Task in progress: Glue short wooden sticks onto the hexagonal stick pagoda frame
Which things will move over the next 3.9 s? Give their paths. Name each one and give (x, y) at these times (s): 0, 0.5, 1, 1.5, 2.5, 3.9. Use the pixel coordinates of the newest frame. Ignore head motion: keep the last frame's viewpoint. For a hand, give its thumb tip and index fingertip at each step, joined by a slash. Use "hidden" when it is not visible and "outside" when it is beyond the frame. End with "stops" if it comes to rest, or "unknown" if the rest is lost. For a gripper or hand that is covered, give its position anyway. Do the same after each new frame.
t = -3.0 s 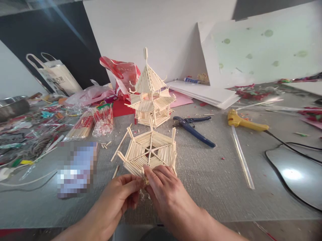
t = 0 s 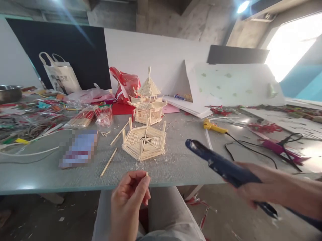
blue-handled cutter: hidden (188, 183) (187, 183) (186, 183) (187, 182) (179, 175)
short wooden stick piece: (147, 175) (158, 173) (158, 174) (157, 174) hidden hidden
left hand: (148, 176)/(145, 176) (159, 176)/(155, 177) (161, 176)/(156, 179) (160, 176)/(155, 179) (159, 173)/(155, 177) (154, 164)/(146, 170)

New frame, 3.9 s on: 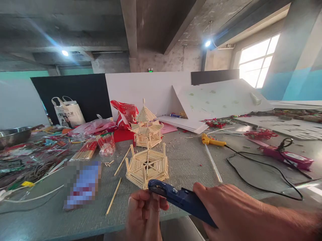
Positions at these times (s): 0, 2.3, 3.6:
blue-handled cutter: (181, 199) (169, 193) (172, 185)
left hand: (156, 191)/(150, 198) (143, 188)/(139, 201) (150, 185)/(146, 195)
right hand: (205, 216)/(207, 214) (204, 212)/(191, 208) (197, 193)/(191, 189)

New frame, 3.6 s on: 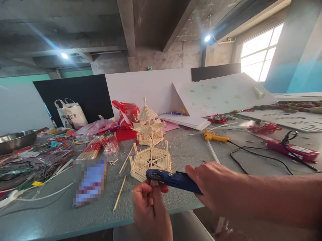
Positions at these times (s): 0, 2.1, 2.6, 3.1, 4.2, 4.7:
blue-handled cutter: (176, 180) (176, 187) (196, 134) hidden (180, 143) (180, 143)
short wooden stick piece: hidden (152, 185) (148, 186) (128, 166) (147, 176) (148, 175)
left hand: (155, 180)/(152, 191) (153, 183)/(147, 201) (152, 187)/(149, 182) (130, 167)/(127, 168) (149, 173)/(147, 178) (149, 172)/(147, 177)
right hand: (201, 187)/(195, 184) (203, 203)/(198, 203) (188, 134)/(193, 140) unknown

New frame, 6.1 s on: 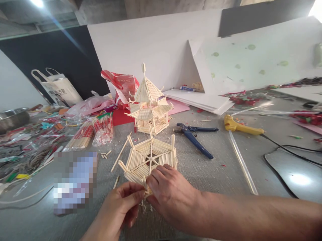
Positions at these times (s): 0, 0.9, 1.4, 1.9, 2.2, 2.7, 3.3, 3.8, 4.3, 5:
short wooden stick piece: (146, 193) (139, 203) (141, 211) (142, 205) (142, 210) (138, 204) (142, 193) (146, 192) stops
left hand: (147, 189)/(144, 193) (139, 205)/(139, 210) unknown
right hand: (150, 195)/(150, 190) (162, 220)/(157, 219) (147, 211)/(152, 219) (146, 207)/(147, 216) (149, 216)/(149, 221) (155, 229)/(145, 234) (176, 207)/(169, 208) (153, 202)/(154, 191) (149, 203)/(151, 191) (147, 201)/(150, 191)

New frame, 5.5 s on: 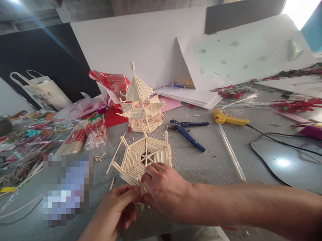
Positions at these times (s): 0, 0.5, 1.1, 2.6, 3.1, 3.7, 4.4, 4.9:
right hand: (142, 197)/(147, 187) (141, 198)/(147, 187) (151, 200)/(147, 189) (148, 191)/(149, 186) (147, 195)/(149, 188) (147, 193)/(149, 187) (145, 196)/(148, 187) (144, 197)/(148, 189)

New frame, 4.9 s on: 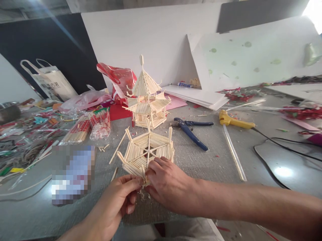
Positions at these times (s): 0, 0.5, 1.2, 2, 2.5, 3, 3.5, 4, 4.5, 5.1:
short wooden stick piece: (144, 181) (144, 181) (147, 193) hidden hidden (125, 201) (134, 181) (140, 180) (142, 182) (144, 181)
left hand: (146, 179)/(143, 184) (146, 179)/(142, 184) (148, 187)/(141, 204) unknown
right hand: (146, 188)/(150, 180) (147, 189)/(149, 181) (152, 201)/(151, 200) (159, 202)/(167, 210) unknown

